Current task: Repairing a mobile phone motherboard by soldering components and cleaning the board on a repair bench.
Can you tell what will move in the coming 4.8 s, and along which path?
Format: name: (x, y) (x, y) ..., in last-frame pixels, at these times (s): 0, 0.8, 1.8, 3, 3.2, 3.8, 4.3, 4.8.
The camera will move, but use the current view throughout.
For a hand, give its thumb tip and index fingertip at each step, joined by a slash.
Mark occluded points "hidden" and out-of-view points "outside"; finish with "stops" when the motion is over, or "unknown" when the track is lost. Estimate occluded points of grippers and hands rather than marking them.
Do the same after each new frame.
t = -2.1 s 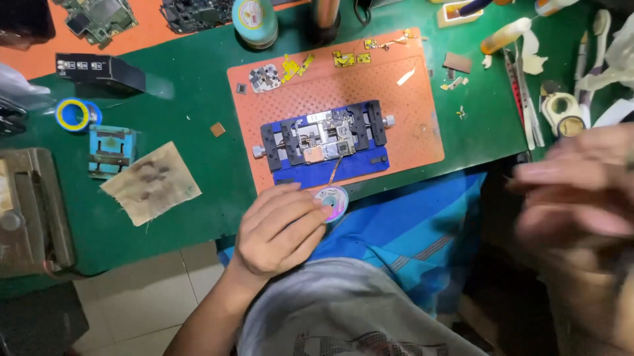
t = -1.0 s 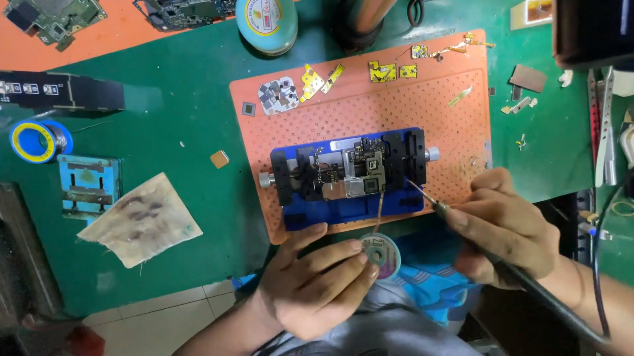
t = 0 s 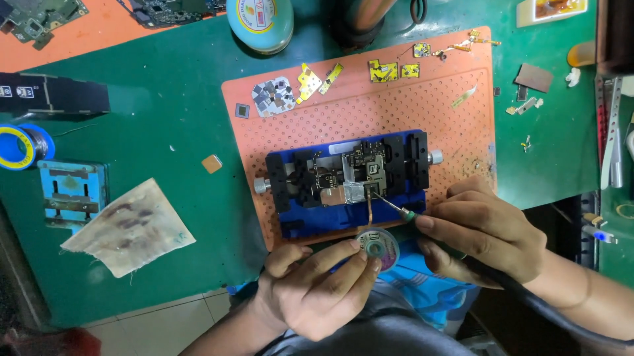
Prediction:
right hand: (423, 248)/(425, 225) (416, 254)/(418, 228) (412, 246)/(410, 227) (412, 247)/(410, 228) (413, 249)/(412, 228) (412, 250)/(411, 230) (411, 247)/(409, 229) (410, 248)/(408, 225)

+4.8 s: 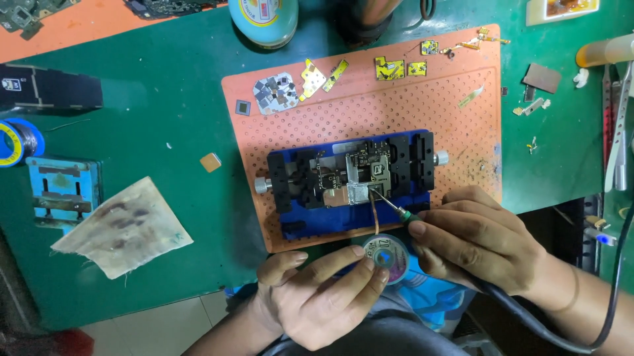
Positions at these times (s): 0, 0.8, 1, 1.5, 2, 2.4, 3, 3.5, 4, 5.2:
round spool of desoldering wick: (383, 258) (385, 257) (386, 258) (388, 256) (391, 256) (393, 255) (394, 256) (399, 257) (399, 259) (392, 259)
green-handled soldering iron: (436, 239) (436, 237) (438, 239) (439, 237) (441, 237) stops
left hand: (383, 281)/(382, 278) (384, 282)/(385, 278) (383, 281)/(386, 279) (383, 283)/(389, 279) (382, 287)/(392, 277) (383, 285)/(394, 274) (385, 286)/(395, 274) (385, 288)/(398, 276) (384, 289)/(397, 279) (381, 290)/(393, 279)
right hand: (415, 250)/(413, 227) (416, 250)/(416, 228) (417, 249)/(416, 227) (421, 248)/(421, 226) (422, 251)/(423, 227) (423, 248)/(424, 227) (424, 246)/(426, 225) (428, 247)/(429, 225) (428, 251)/(429, 229) (422, 252)/(422, 228)

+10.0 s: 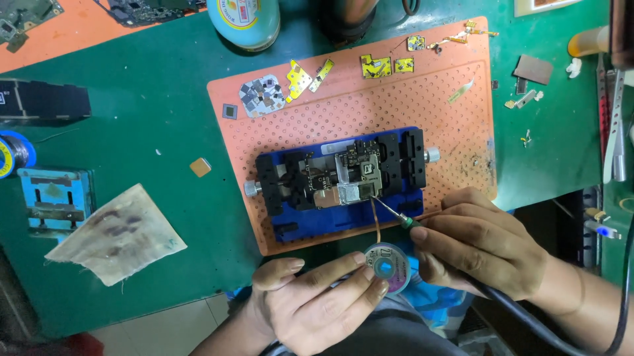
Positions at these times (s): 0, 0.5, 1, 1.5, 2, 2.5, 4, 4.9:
green-handled soldering iron: (436, 246) (436, 247) (435, 243) (434, 239) (440, 235) (438, 230) (430, 233) (444, 241)
right hand: (418, 259)/(417, 233) (415, 259)/(417, 234) (412, 253)/(415, 229) (413, 250)/(415, 226) (418, 246)/(419, 221) (418, 239)/(422, 218) (415, 245)/(413, 222) (438, 260)/(435, 236)

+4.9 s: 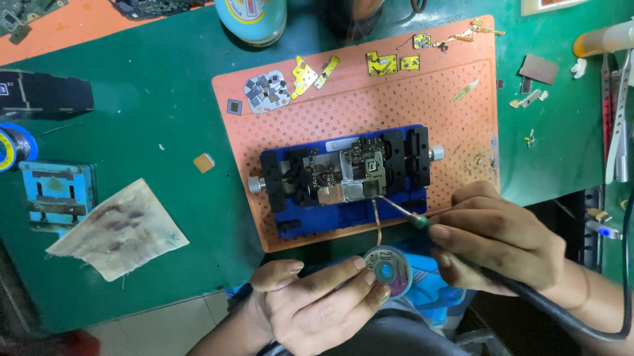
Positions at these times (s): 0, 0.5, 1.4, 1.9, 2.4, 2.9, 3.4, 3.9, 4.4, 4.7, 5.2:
round spool of desoldering wick: (386, 272) (435, 330) (474, 331) (470, 266) (395, 304) (383, 276) stops
green-handled soldering iron: (450, 239) (503, 341) (556, 354) (551, 284) (465, 314) (454, 251) (447, 254) (445, 255) stops
blue board holder with clamped phone motherboard: (346, 181) (346, 181) (347, 216) (359, 226) (360, 209) stops
left hand: (369, 299)/(384, 292) (406, 351)/outside (383, 315)/(307, 289) (425, 335)/(324, 269) (379, 337)/(395, 323) (371, 300)/(380, 288) (368, 301)/(379, 285) (369, 303)/(381, 287) stops
right hand: (443, 258)/(441, 234) outside (474, 344)/outside (469, 292)/(531, 305) (447, 332)/(453, 319) (450, 270)/(442, 244) (430, 262)/(425, 246) (426, 262)/(423, 241) (421, 270)/(419, 248) stops

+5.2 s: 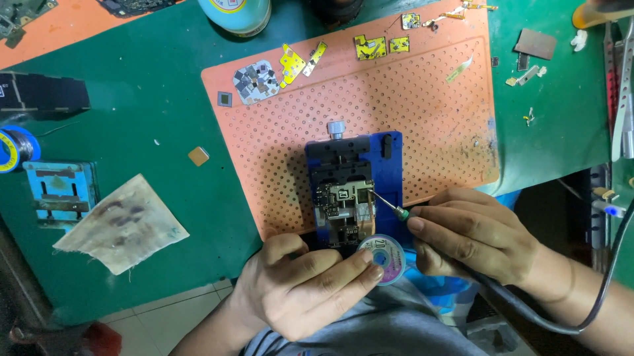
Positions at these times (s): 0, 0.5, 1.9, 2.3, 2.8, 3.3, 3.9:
round spool of desoldering wick: (379, 259) (379, 259) (372, 263) stops

